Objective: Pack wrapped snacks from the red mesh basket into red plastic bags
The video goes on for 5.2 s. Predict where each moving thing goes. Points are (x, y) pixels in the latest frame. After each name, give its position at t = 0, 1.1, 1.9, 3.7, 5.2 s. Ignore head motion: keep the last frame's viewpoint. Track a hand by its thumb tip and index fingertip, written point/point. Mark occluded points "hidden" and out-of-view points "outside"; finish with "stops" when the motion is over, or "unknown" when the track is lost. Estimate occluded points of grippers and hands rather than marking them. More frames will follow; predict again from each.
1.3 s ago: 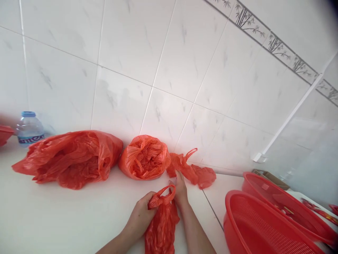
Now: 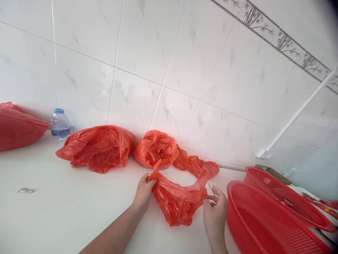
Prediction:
red plastic bag: (178, 200) (170, 201) (147, 224) (200, 202) (177, 222)
left hand: (158, 180)/(155, 179) (150, 175)/(159, 174) (151, 184)/(157, 186) (190, 218)/(176, 245) (155, 226)/(163, 239)
right hand: (207, 195)/(213, 187) (193, 210)/(185, 211) (167, 235)/(163, 230) unknown

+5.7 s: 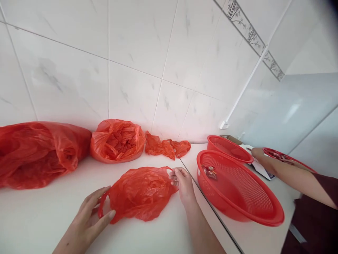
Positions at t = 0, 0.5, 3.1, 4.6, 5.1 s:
red plastic bag: (142, 194) (142, 198) (143, 199) (143, 205) (139, 211)
bunch of wrapped snacks: (210, 173) (210, 173) (214, 158) (137, 202) (137, 202)
left hand: (111, 207)/(109, 188) (114, 207)/(113, 189) (111, 205)/(112, 189) (111, 205)/(113, 189) (111, 208)/(116, 190)
right hand: (176, 169)/(172, 173) (204, 174)/(206, 167) (209, 150)/(206, 148) (157, 173)/(156, 169) unknown

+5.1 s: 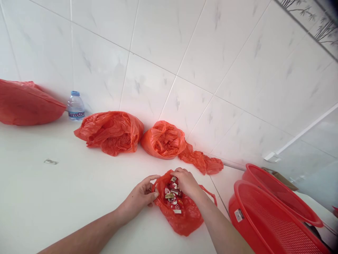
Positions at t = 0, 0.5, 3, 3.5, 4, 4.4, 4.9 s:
red plastic bag: (181, 206) (182, 205) (183, 203) (186, 205) (185, 206) (186, 199) (188, 192)
red and white wrapped snack: (190, 176) (184, 176) (183, 195) (183, 195) (183, 195) (183, 195) hidden
left hand: (161, 191)/(161, 178) (161, 193)/(161, 185) (161, 192)/(160, 183) (162, 192)/(163, 185) (162, 193)/(163, 187) (166, 164)/(163, 157) (182, 133)/(177, 124)

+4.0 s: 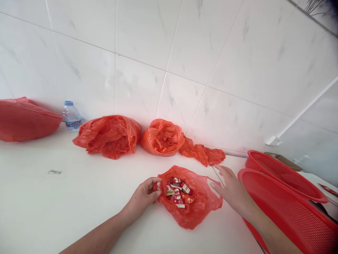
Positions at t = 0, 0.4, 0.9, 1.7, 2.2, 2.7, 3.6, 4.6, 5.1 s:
red plastic bag: (187, 198) (189, 193) (188, 186) (195, 184) (198, 191) (197, 192) (196, 189) (164, 207) (6, 178)
left hand: (163, 189)/(164, 183) (164, 160)/(161, 154) (171, 128)/(166, 120) (168, 156)/(181, 153) (184, 175)/(189, 169) (183, 165)/(181, 169) (178, 214)/(183, 220) (144, 199)/(152, 199) (42, 181)/(54, 170)
right hand: (214, 180)/(214, 166) (216, 181)/(217, 191) (229, 145)/(226, 147) (196, 156)/(186, 169) (186, 155)/(186, 172) (195, 171)/(184, 170) (190, 163)/(184, 159) (187, 166)/(185, 166) (189, 159)/(194, 153)

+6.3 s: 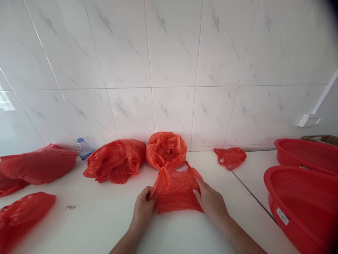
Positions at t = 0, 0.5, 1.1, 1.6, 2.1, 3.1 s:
red plastic bag: (177, 190) (193, 200) (185, 203) (189, 183) (199, 214) (187, 213)
left hand: (158, 197)/(157, 197) (169, 215)/(167, 221) (178, 210)/(177, 206) (155, 191)/(152, 192) (193, 244)/(192, 216) (137, 178)/(143, 181)
right hand: (197, 189)/(196, 180) (186, 190)/(189, 200) (178, 212)/(177, 210) (214, 174)/(213, 173) (200, 181)/(203, 186) (198, 217)/(197, 217)

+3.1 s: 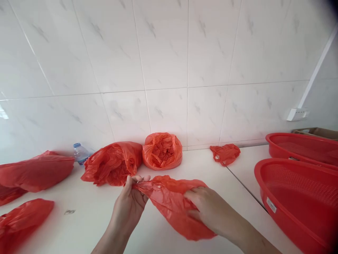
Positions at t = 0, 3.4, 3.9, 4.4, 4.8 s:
red plastic bag: (177, 205) (162, 206) (166, 208) (170, 209) (167, 203)
right hand: (192, 210)/(191, 210) (177, 215)/(175, 219) unknown

